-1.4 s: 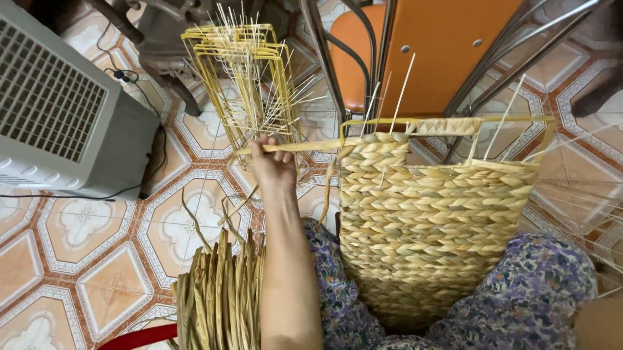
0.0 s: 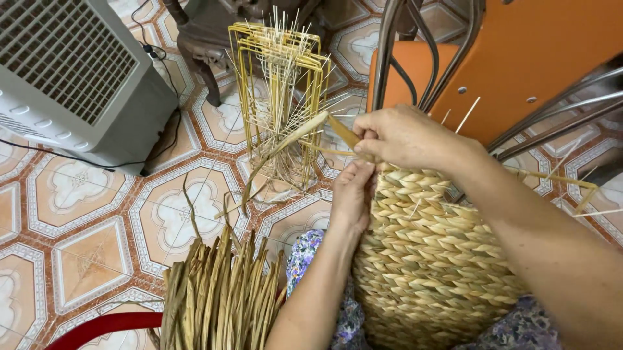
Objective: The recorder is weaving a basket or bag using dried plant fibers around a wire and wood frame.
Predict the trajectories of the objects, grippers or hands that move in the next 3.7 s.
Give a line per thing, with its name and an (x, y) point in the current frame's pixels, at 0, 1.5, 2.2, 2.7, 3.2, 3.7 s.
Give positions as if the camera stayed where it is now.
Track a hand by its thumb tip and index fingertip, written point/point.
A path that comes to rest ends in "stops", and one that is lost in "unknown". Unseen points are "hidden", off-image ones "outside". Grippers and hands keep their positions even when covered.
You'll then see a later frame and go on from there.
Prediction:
woven fiber basket on wire frame: (440, 253) (444, 254) (450, 256) stops
long dried fiber strand: (297, 135) (325, 156) (360, 234) (407, 217) (447, 180) (437, 170)
short dried fiber strand: (343, 131) (391, 149) (397, 181) (378, 209) (387, 213) (452, 143)
left hand: (370, 164)/(375, 165) (381, 158)/(382, 156) (401, 165)/(404, 158) (399, 158)/(397, 154) (404, 152)/(413, 153) (414, 161)/(414, 159)
right hand: (360, 144)/(363, 142) (393, 133)/(394, 128) (415, 216)/(408, 208) (401, 192)/(396, 180) (480, 201)/(487, 196) (457, 157)/(448, 150)

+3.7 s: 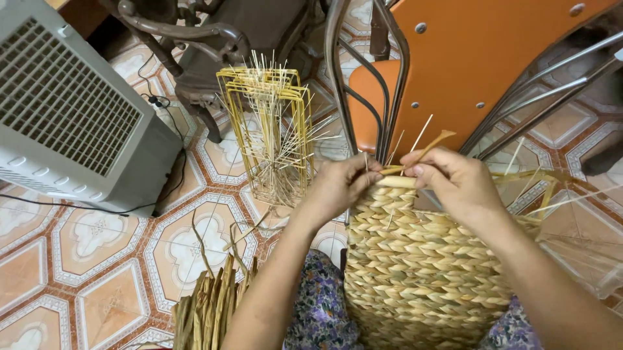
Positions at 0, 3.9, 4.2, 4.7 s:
long dried fiber strand: (401, 182) (427, 234) (423, 234) (483, 223)
short dried fiber strand: (423, 153) (399, 175) (391, 178) (410, 229)

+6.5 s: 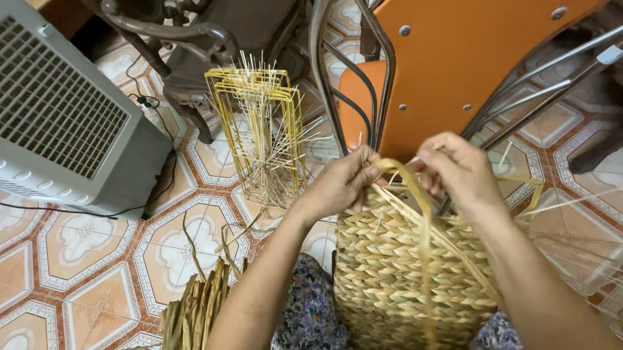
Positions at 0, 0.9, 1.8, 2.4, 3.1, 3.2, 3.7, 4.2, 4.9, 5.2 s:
woven fiber basket on wire frame: (423, 262) (430, 263) (428, 264) (425, 258) (441, 272) (443, 269) (438, 261) (443, 266) stops
long dried fiber strand: (424, 214) (441, 185) (512, 125) (550, 186) (585, 202) (495, 227) (474, 221) (476, 219) (473, 222) (471, 216)
short dried fiber strand: (443, 241) (444, 260) (435, 191) (391, 166) (416, 139) (415, 135) (411, 131) (375, 224) (409, 177) (400, 162)
left hand: (382, 165)/(379, 167) (370, 162)/(372, 158) (407, 184)/(396, 179) (404, 200)/(398, 192) (410, 208)/(403, 203) (409, 206)/(401, 204) (404, 205)/(396, 191) (399, 199)/(397, 184) (398, 199)/(392, 193) (399, 198)/(393, 187)
right hand: (421, 153)/(413, 153) (441, 196)/(454, 183) (429, 154)/(427, 144) (415, 192)/(401, 177) (425, 189)/(416, 185) (427, 165)/(417, 165) (401, 183)/(397, 190) (421, 172)/(412, 178) (435, 164)/(429, 168) (428, 162)/(419, 165)

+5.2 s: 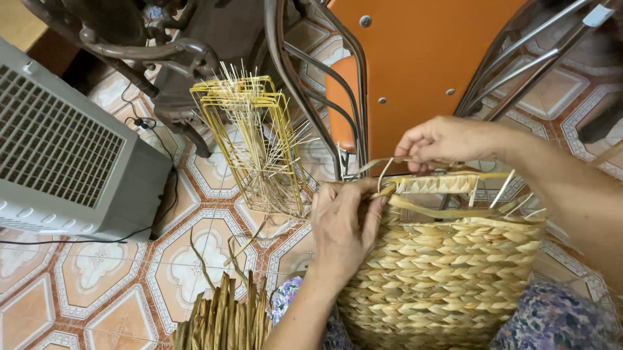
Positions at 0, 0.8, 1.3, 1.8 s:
long dried fiber strand: (458, 213) (464, 211) (471, 213) (480, 207)
short dried fiber strand: (389, 160) (393, 176) (397, 175) (406, 171)
left hand: (382, 201)/(374, 189) (402, 215)/(401, 184) (408, 193)/(399, 189) (410, 191)/(401, 185)
right hand: (417, 157)/(409, 161) (408, 175)/(398, 179) (407, 171)/(398, 176) (409, 168)/(400, 171)

